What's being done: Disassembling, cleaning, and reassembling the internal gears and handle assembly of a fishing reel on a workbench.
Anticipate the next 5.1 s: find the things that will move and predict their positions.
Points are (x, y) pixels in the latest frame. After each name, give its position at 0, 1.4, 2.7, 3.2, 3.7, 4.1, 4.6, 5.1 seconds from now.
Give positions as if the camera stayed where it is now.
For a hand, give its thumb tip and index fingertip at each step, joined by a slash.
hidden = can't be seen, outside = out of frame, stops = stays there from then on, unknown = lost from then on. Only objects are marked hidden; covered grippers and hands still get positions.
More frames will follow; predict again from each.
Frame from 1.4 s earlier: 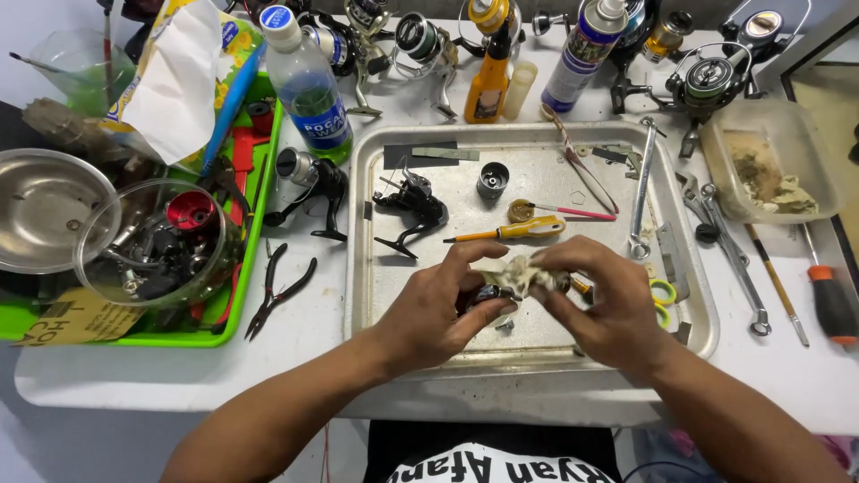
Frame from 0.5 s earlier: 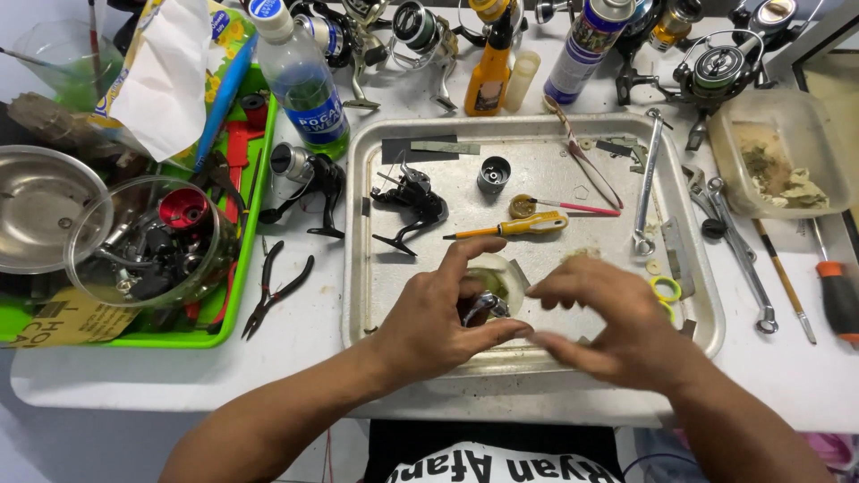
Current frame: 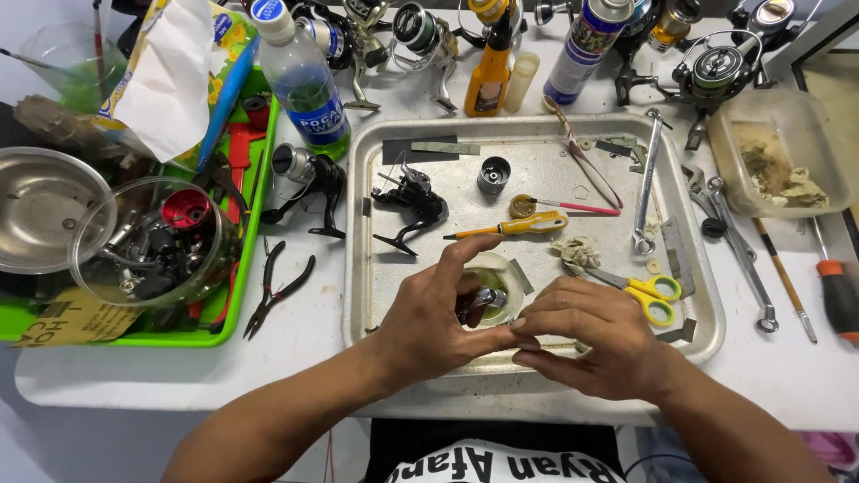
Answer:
silver reel crank handle with black knob: (476, 303) hidden (486, 293) (502, 292) (504, 285) (504, 284) (504, 281) (509, 278)
left hand: (523, 336)/(494, 241) (522, 318)/(512, 276) (483, 277)/(492, 224) (503, 306)/(513, 244) (504, 301)/(503, 286) (507, 297)/(505, 279) (504, 290)/(509, 277) (507, 294)/(514, 276)
right hand: (513, 357)/(517, 329) (516, 341)/(512, 329) (532, 288)/(516, 253) (514, 306)/(506, 275) (527, 297)/(528, 271) (519, 286)/(515, 260) (511, 283)/(512, 265) (516, 285)/(520, 265)

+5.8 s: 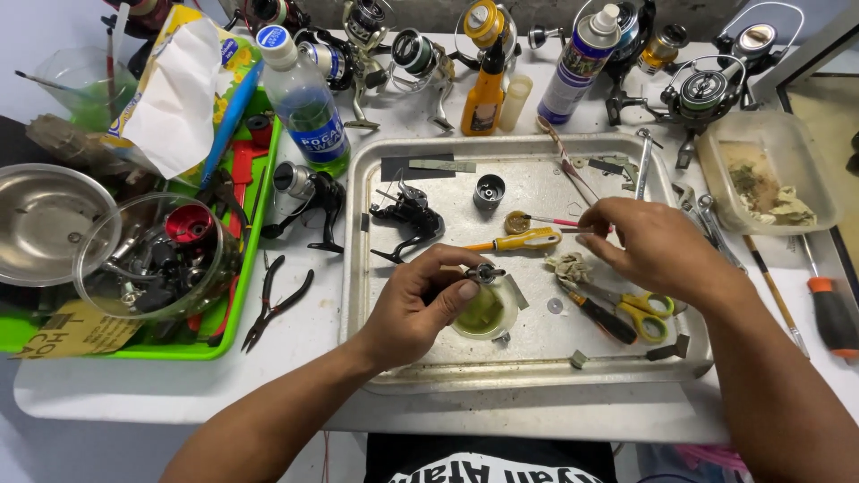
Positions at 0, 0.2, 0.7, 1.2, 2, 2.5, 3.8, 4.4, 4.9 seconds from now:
silver reel crank handle with black knob: (479, 275) (482, 282) (477, 325) (484, 314) (499, 285) (499, 291) (480, 276) (488, 307) (488, 303)
crumpled dirty white rag: (569, 267) (569, 267) (569, 267) (569, 267) hidden hidden (557, 268) (527, 312) (552, 276)
left hand: (474, 290)/(485, 271) (476, 298)/(489, 274) (501, 351)/(508, 312) (513, 334)/(500, 304) (493, 304)/(500, 285) (499, 311)/(498, 290) (476, 279)/(483, 279) (506, 319)/(498, 308) (491, 313)/(489, 318)
right hand: (582, 245)/(584, 234) (572, 283)/(572, 258) (560, 255)/(563, 240) (514, 335)/(506, 325) (528, 284)/(515, 264) (522, 293)/(508, 274) (574, 290)/(567, 262) (528, 308)/(524, 299) (550, 286)/(540, 255)

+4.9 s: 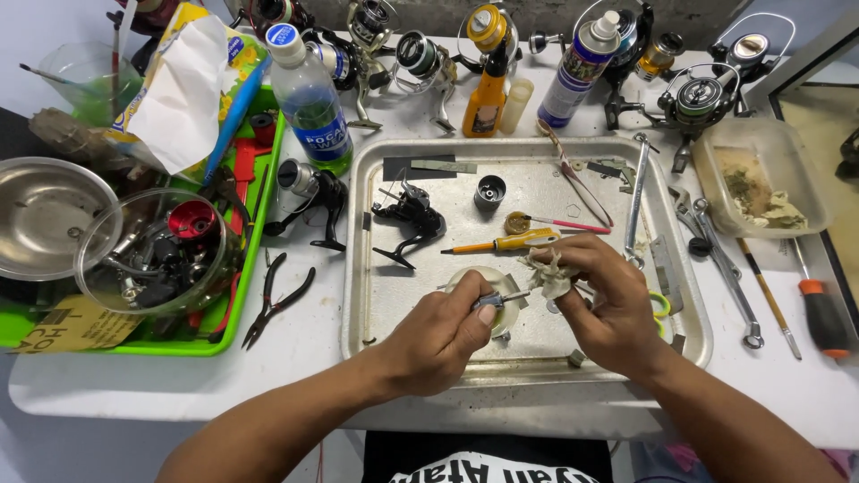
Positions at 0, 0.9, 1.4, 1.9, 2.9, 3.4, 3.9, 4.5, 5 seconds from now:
silver reel crank handle with black knob: (490, 301) (507, 329) (509, 332) (502, 319) (508, 401) (498, 398) (494, 387) (501, 369) (409, 247)
crumpled dirty white rag: (552, 275) (521, 345) (521, 348) (527, 320) (507, 351) (496, 344) (508, 345) (538, 326) (587, 320)
left hand: (493, 311)/(490, 316) (503, 342)/(489, 334) (506, 345)/(488, 338) (509, 325)/(496, 321) (532, 380)/(512, 383) (526, 358)/(488, 392) (523, 353)/(492, 377) (514, 340)/(522, 367) (388, 207)/(417, 202)
right hand: (551, 285)/(541, 255) (518, 333)/(513, 332) (519, 330)/(514, 341) (530, 314)/(513, 325) (529, 359)/(522, 356) (516, 379)/(508, 340) (519, 351)/(516, 337) (547, 341)/(541, 320) (582, 270)/(582, 256)

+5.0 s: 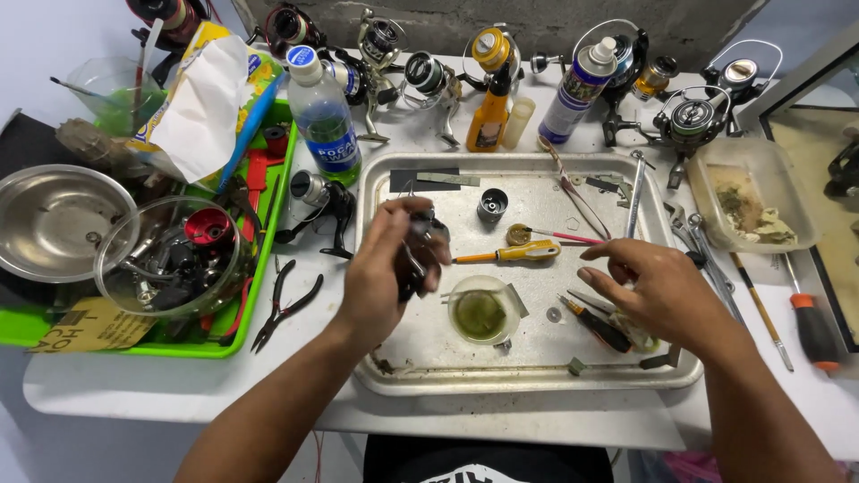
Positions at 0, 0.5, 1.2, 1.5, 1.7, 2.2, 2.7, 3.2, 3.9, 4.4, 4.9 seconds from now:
silver reel crank handle with black knob: (419, 252) (387, 252) (355, 231) (386, 240) (426, 230) (421, 236) (420, 248) stops
crumpled dirty white rag: (587, 325) (630, 321) stops
black spinning reel body with wire bail: (425, 225) (425, 225) (420, 209) (498, 179) (549, 210) (551, 232) (555, 238) (504, 307) (450, 252) (483, 289) (494, 312)
black and orange screwdriver: (601, 327) (601, 327) (601, 327) (601, 327) (601, 327) (601, 327) (601, 327) (601, 327) (601, 327) (616, 268) (579, 313)
left hand: (399, 214)/(426, 210) (367, 189)/(401, 193) (322, 180)/(364, 192) (380, 191)/(396, 205) (444, 232)/(432, 235) (426, 244)/(419, 236) (451, 237)/(437, 210) (477, 355)/(510, 264) (463, 286)/(447, 225) (462, 320)/(502, 266) (474, 361)/(528, 279)
right hand: (583, 278)/(583, 265) (502, 214)/(503, 199) (421, 228)/(437, 199) (497, 195)/(493, 171) (558, 220)/(522, 186) (536, 260)/(518, 201) (533, 271)/(520, 209) (499, 335)/(463, 300) (584, 302)/(606, 292) (604, 290)/(611, 281) (563, 321)/(541, 284)

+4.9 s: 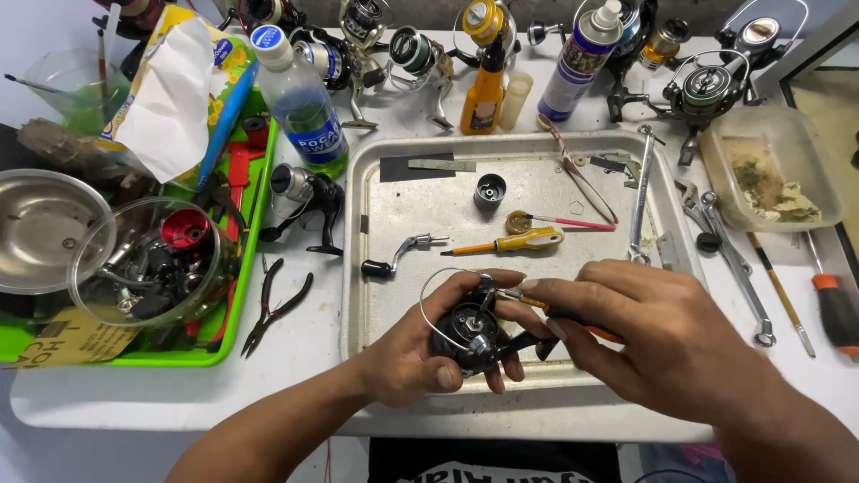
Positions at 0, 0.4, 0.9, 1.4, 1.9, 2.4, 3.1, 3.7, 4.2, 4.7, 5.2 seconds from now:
black spinning reel body with wire bail: (471, 333) (474, 336) (478, 337) (465, 323) (475, 342) (479, 290) (466, 303) (464, 305) (470, 306) (475, 311) (468, 309)
black and orange screwdriver: (574, 319) (557, 315) (585, 317) (570, 298) (550, 308) (569, 290) (625, 258) (615, 271) (598, 290) (590, 288) (602, 301)
left hand: (457, 379)/(519, 280) (466, 384)/(517, 288) (482, 383)/(519, 289) (461, 315)/(475, 294) (493, 314)/(485, 337) (469, 317)/(485, 267) (468, 337)/(469, 263) (472, 339)/(464, 265) (473, 340)/(467, 268) (475, 346)/(475, 273) (468, 344)/(467, 269)
right hand: (558, 325)/(532, 287) (553, 325)/(527, 292) (542, 322)/(523, 300) (562, 308)/(541, 285) (512, 363)/(493, 299) (523, 297)/(540, 277) (610, 285)/(612, 267) (602, 294)/(569, 279) (567, 306)/(545, 290) (558, 314)/(548, 300) (579, 323)/(549, 305)

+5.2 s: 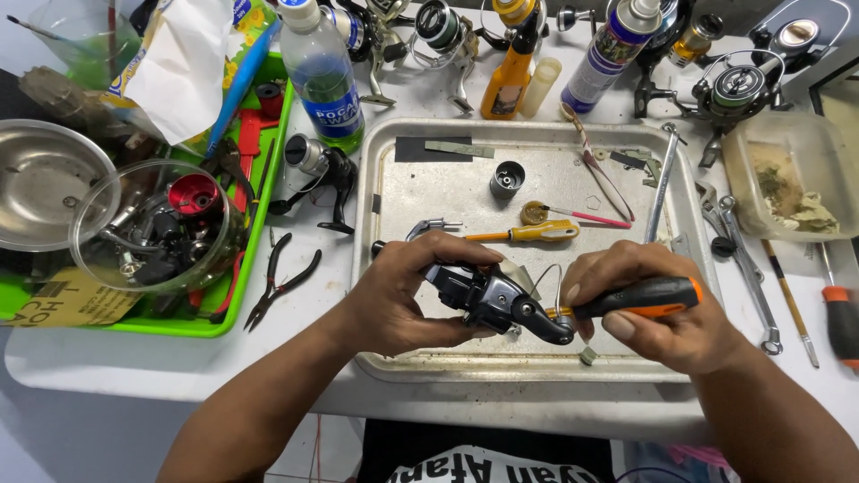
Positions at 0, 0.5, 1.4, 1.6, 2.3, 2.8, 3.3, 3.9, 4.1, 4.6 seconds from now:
black spinning reel body with wire bail: (491, 298) (490, 302) (490, 297) (490, 291) (492, 291) (485, 282) (485, 285) (482, 275) (479, 271) (480, 284)
black and orange screwdriver: (631, 299) (626, 314) (618, 304) (614, 303) (607, 297) (628, 341) (623, 350) (607, 334) (604, 330) (627, 336)
left hand: (488, 334)/(494, 258) (488, 332)/(496, 261) (489, 333)/(493, 256) (483, 333)/(491, 256) (485, 329)/(493, 255) (480, 326)/(481, 250) (482, 321)/(467, 252) (477, 315)/(465, 246) (478, 313)/(461, 240) (481, 320)/(463, 251)
right hand: (609, 320)/(577, 299) (596, 332)/(570, 310) (592, 325)/(566, 306) (587, 325)/(558, 308) (574, 324)/(552, 312) (591, 347)/(577, 319) (568, 345)/(566, 316) (556, 327)/(552, 310) (556, 323)/(548, 304) (582, 335)/(572, 309)

